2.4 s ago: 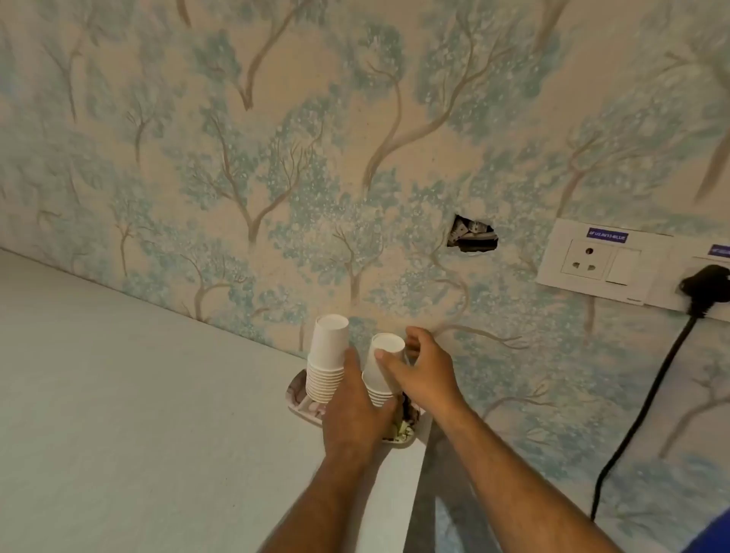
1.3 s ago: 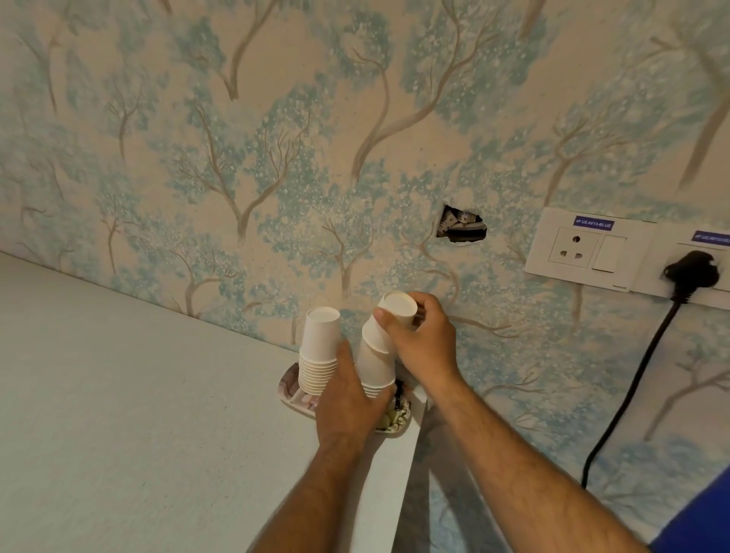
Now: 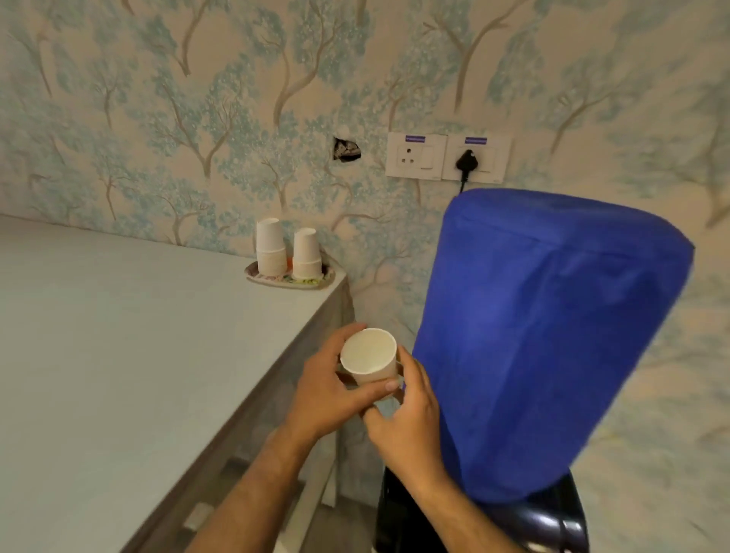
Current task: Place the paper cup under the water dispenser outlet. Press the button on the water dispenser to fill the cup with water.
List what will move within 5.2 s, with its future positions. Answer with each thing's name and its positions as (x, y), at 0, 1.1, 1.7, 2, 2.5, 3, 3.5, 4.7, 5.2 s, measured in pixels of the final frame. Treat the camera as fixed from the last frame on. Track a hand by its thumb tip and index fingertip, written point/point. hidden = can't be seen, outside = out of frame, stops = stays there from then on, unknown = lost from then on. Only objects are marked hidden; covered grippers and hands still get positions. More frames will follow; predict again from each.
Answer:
white paper cup: (370, 358) outside outside outside outside stops
left hand: (397, 386)/(368, 328) (460, 517)/(425, 444) (458, 510)/(421, 448) stops
right hand: (359, 401)/(392, 344) outside outside outside outside outside outside outside outside

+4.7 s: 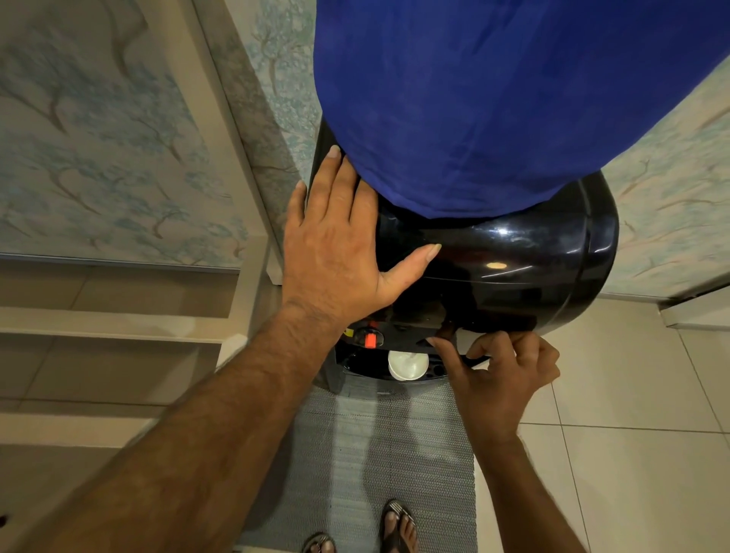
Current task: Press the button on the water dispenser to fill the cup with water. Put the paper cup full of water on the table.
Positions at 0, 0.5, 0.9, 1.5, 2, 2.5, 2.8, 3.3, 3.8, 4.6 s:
right hand: (438, 337)/(472, 355) (438, 337)/(473, 354) (438, 336)/(472, 355) (438, 337)/(471, 355) (438, 336)/(471, 356) (438, 336)/(472, 356) (439, 337)/(472, 357) (437, 351)/(466, 368) (391, 399)/(431, 377) (378, 366)/(415, 351)

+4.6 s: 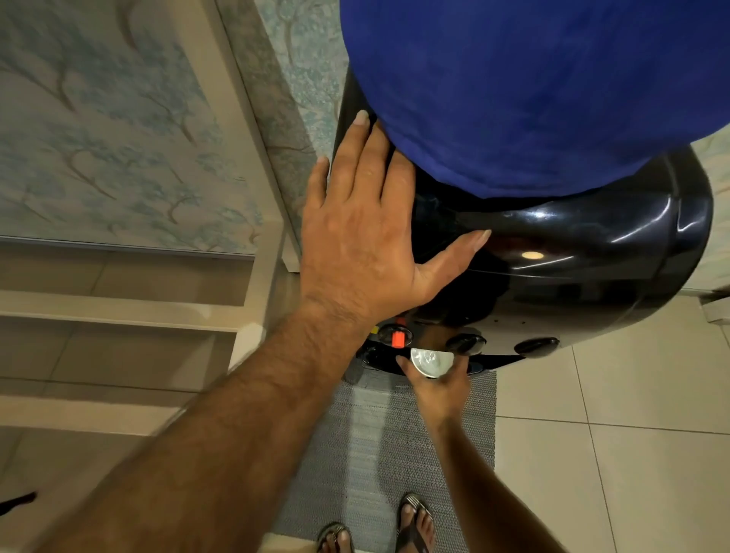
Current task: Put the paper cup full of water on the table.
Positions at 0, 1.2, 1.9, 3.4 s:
white paper cup: (431, 363) (483, 532) hidden hidden
left hand: (473, 219)/(393, 137) (478, 233)/(389, 118) unknown
right hand: (401, 362)/(441, 347) (385, 506)/(444, 408) unknown

